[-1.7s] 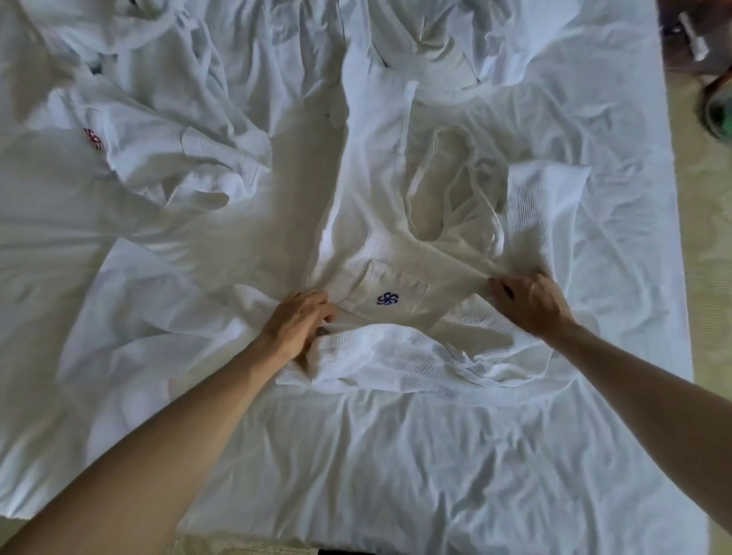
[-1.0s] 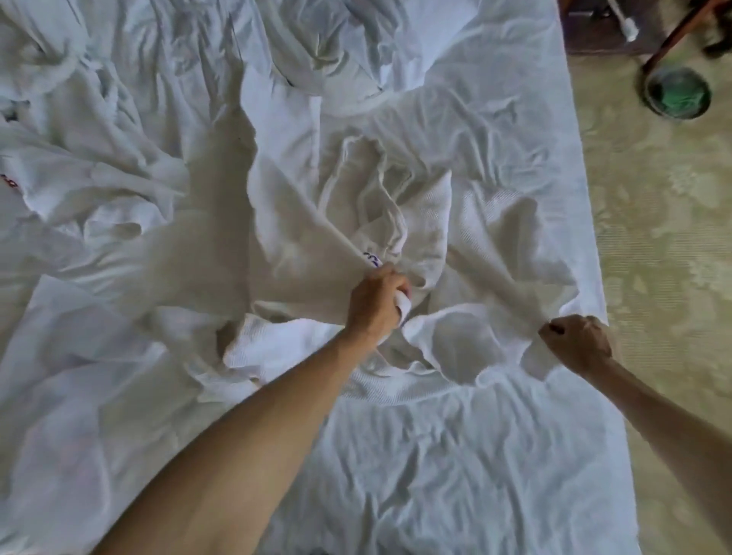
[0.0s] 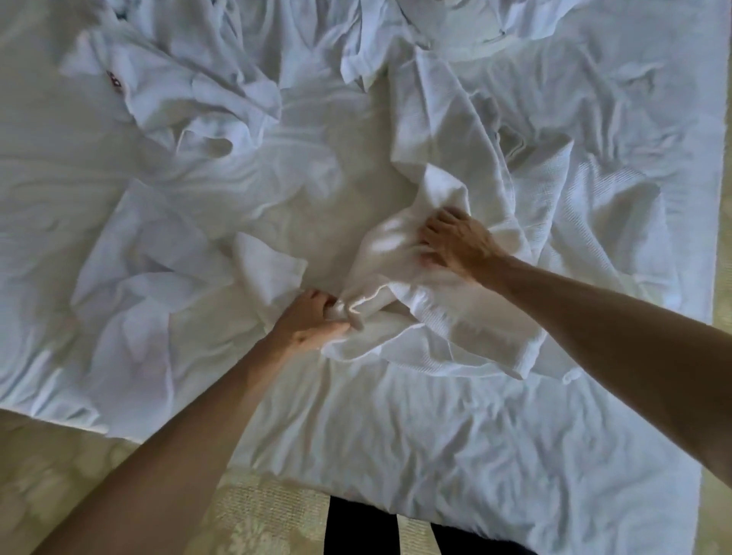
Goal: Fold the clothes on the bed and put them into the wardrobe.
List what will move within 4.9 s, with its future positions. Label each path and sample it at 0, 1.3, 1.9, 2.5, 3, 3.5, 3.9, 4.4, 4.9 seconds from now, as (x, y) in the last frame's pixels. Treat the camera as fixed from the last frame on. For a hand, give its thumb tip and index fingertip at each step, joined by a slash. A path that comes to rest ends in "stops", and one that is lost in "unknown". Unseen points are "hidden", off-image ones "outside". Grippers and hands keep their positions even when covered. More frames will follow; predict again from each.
white bathrobe with blue logo: (457, 269) (524, 262) (527, 260) (529, 259) (535, 257) (536, 263) (652, 112) hidden hidden
left hand: (352, 323)/(338, 317) (418, 298)/(412, 277) (438, 250)/(450, 246) (435, 244)/(444, 230) (455, 190)/(445, 189) (435, 186)/(424, 182) outside unknown
right hand: (422, 265)/(435, 244) (680, 254)/(689, 296) (670, 265)/(680, 287) (617, 292)/(636, 260) (657, 216)/(675, 214) (641, 242)/(672, 233) outside unknown

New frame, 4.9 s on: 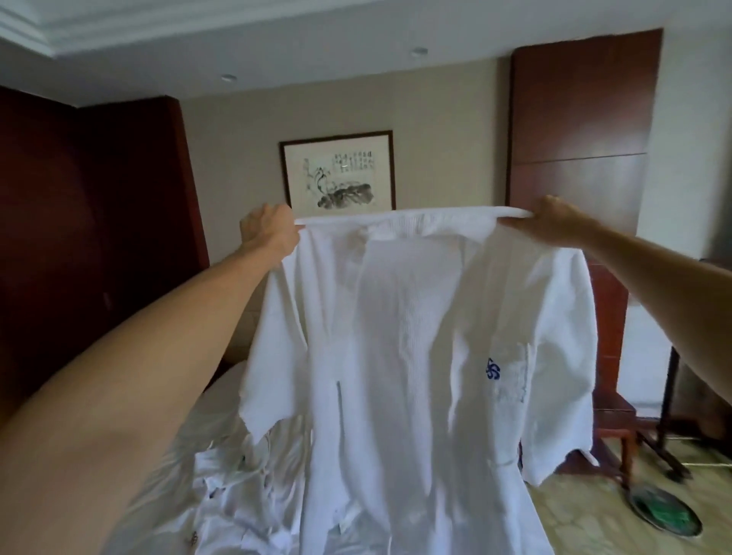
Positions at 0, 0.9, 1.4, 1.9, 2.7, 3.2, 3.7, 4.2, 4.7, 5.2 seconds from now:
white bathrobe with blue logo: (412, 378) (361, 540) outside outside outside outside outside outside outside outside
left hand: (295, 226)/(280, 227) (166, 279)/(182, 291) (274, 365)/(283, 365) (347, 404)/(343, 407) outside outside outside outside outside outside
right hand: (495, 219)/(537, 238) (511, 298)/(496, 317) (499, 384)/(480, 390) (462, 404)/(458, 408) outside outside outside outside outside outside

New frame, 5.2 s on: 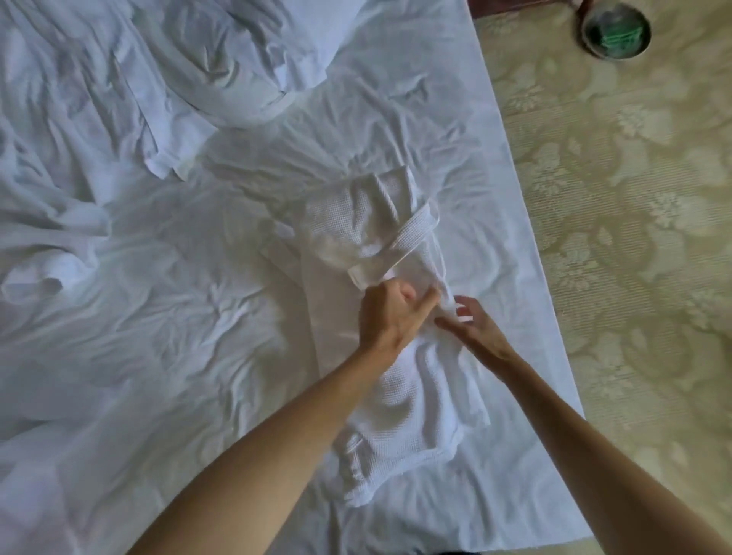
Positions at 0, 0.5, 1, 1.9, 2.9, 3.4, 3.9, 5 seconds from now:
white bathrobe with blue logo: (389, 332) (388, 318) (394, 366) (403, 406) outside hidden hidden outside
left hand: (434, 286)/(412, 311) (343, 216)/(330, 225) (326, 356)/(332, 333) (377, 398)/(323, 398) outside unknown
right hand: (435, 319)/(448, 305) (373, 223)/(397, 212) (436, 321)/(436, 302) (432, 408)/(478, 351) outside unknown

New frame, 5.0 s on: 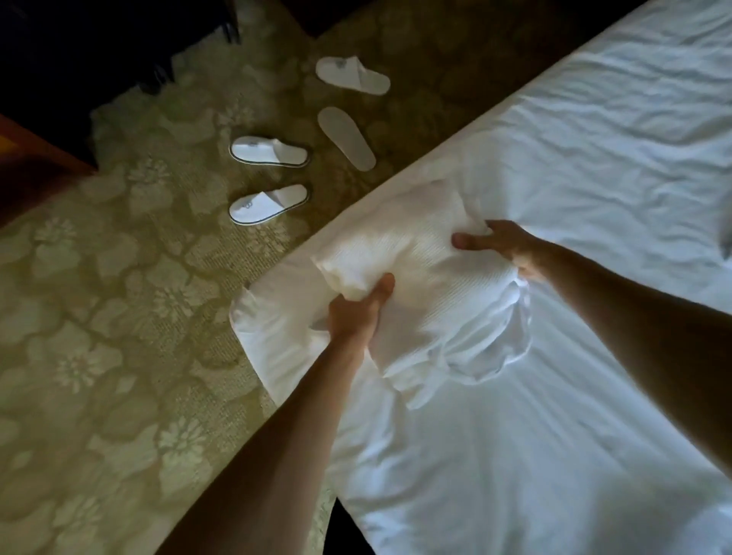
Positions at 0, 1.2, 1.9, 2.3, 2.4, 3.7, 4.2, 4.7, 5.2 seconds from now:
white bathrobe with blue logo: (423, 286) (557, 365) stops
left hand: (389, 276)/(363, 294) outside outside outside outside unknown
right hand: (450, 246)/(453, 237) outside outside outside outside unknown

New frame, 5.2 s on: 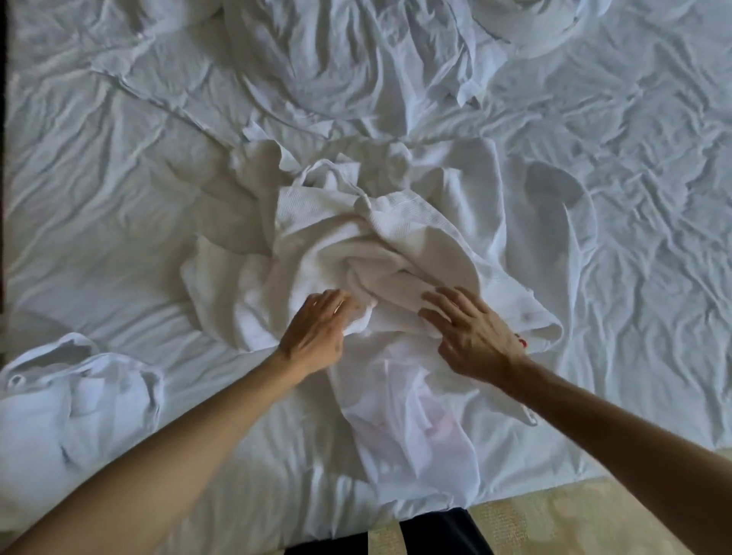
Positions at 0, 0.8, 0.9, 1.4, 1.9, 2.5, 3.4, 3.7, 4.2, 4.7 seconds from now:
white bathrobe with red logo: (395, 252) (391, 261) (395, 252) (403, 259) (428, 239) (422, 218) (427, 219) (420, 225) (413, 216) (418, 222)
left hand: (337, 329)/(353, 308) (295, 254)/(298, 254) (302, 237)/(304, 238) (321, 295)/(325, 296) (297, 221)/(305, 220) (294, 180)/(293, 178) (327, 213)/(330, 214) (320, 233)/(327, 198) (308, 195)/(306, 186) (343, 215)/(341, 196)
right hand: (449, 338)/(429, 308) (514, 218)/(528, 231) (542, 200)/(558, 214) (540, 263)/(554, 284) (550, 172)/(563, 195) (490, 152)/(506, 170) (467, 212)/(474, 206) (474, 211)/(481, 186) (507, 148)/(515, 149) (480, 199)/(490, 179)

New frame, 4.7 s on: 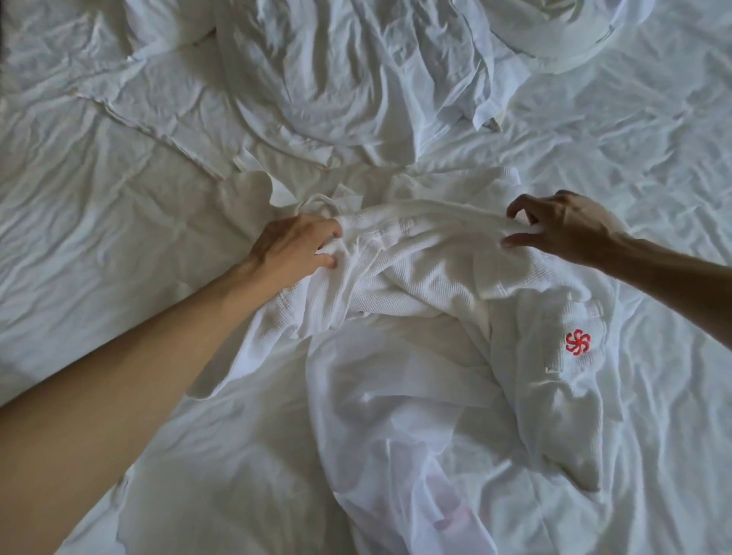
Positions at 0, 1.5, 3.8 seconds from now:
white bathrobe with red logo: (429, 269) hidden (603, 73)

